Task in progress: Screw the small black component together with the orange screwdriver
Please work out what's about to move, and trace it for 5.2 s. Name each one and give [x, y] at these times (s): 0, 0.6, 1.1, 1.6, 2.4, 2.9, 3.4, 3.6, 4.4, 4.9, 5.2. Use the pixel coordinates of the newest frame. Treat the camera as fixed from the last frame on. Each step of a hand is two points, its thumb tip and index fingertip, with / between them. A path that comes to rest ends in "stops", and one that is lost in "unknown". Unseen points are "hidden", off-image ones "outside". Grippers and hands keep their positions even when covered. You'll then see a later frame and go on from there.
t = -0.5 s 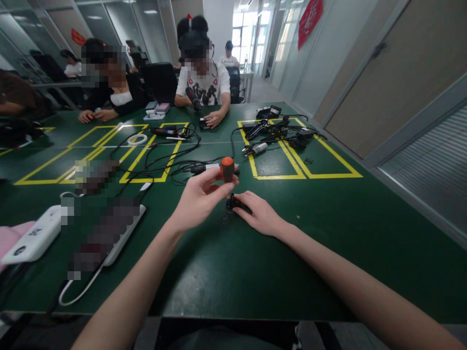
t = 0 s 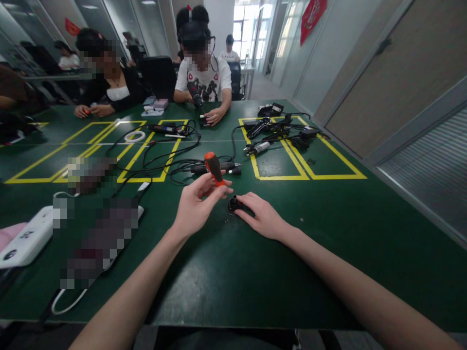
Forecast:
orange and black screwdriver: [215, 171] [222, 178] [234, 175] [223, 174] [233, 176] [231, 172] [225, 171] [226, 170] [225, 179] stops
left hand: [229, 188]/[227, 175] [230, 195]/[228, 182] [235, 195]/[233, 181] [230, 196]/[230, 179] [236, 198]/[231, 181] [234, 198]/[230, 175] [233, 196]/[240, 162] [232, 195]/[245, 183] [230, 189]/[233, 157] [232, 182]/[241, 159] [232, 176]/[234, 168]

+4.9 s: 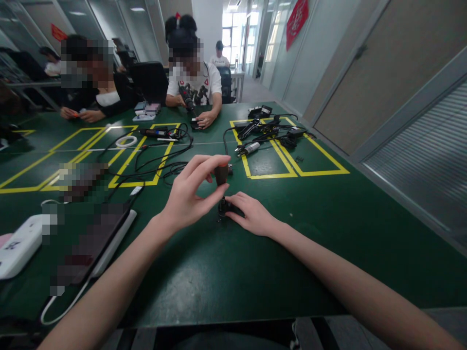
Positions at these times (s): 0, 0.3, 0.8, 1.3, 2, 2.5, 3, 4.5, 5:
orange and black screwdriver: [221, 177] [217, 177] [209, 185] [214, 177] [213, 172] [214, 179] [210, 179] [217, 180] [219, 179]
left hand: [223, 183]/[229, 160] [221, 177]/[223, 169] [228, 176]/[210, 187] [224, 158]/[234, 163] [216, 154]/[221, 160] [227, 171]/[212, 164] [232, 161]/[216, 161] [227, 185]/[239, 177] [226, 183]/[230, 178]

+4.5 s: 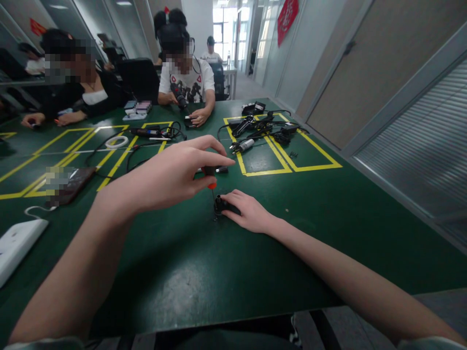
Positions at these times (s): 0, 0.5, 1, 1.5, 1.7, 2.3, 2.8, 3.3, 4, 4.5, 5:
left hand: [221, 183]/[233, 174] [220, 181]/[224, 176] [216, 178]/[227, 174] [221, 177]/[234, 177] [224, 175]/[242, 169] [218, 181]/[231, 175] [217, 178]/[230, 173] [219, 175]/[232, 170] [219, 175]/[236, 171] [220, 178]/[237, 171] [222, 175]/[243, 164]

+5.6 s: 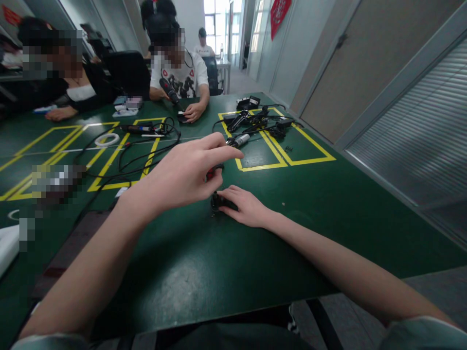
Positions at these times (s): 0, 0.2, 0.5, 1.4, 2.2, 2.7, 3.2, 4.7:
left hand: [217, 169]/[239, 161] [219, 171]/[237, 163] [219, 172]/[241, 159] [216, 168]/[242, 152] [220, 172]/[242, 156] [217, 170]/[247, 152] [221, 171]/[243, 158] [221, 174]/[242, 161]

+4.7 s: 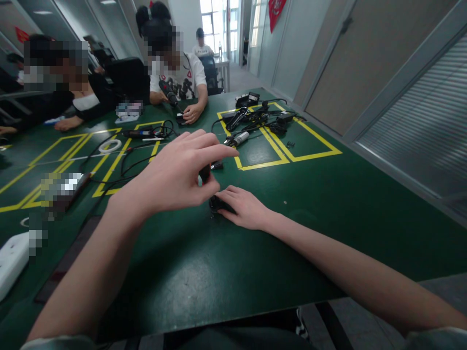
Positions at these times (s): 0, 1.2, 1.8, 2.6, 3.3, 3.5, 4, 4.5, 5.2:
orange and black screwdriver: [205, 174] [206, 178] [198, 169] [205, 162] [204, 169] stops
left hand: [214, 175]/[236, 161] [236, 178]/[240, 183] [202, 146]/[214, 170] [206, 141]/[213, 163] [202, 152]/[215, 170] [204, 148]/[210, 176] [203, 152]/[214, 174] [205, 153]/[215, 166] [208, 149]/[217, 170]

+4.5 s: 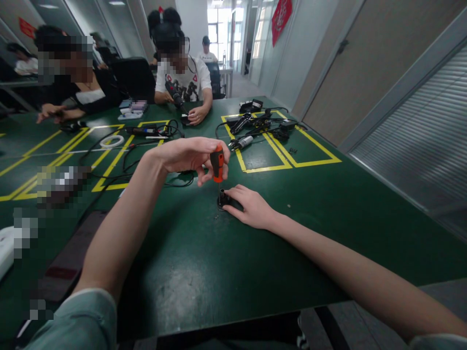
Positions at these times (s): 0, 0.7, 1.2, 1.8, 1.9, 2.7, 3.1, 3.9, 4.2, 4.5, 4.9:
left hand: [220, 150]/[226, 163] [225, 144]/[228, 168] [243, 167]/[239, 154] [231, 163]/[236, 168] [230, 167]/[234, 168] [237, 162]/[242, 161] [233, 160]/[238, 168] [232, 155]/[222, 164] [229, 158]/[232, 161] [239, 161]/[226, 168] [234, 164]/[238, 167]

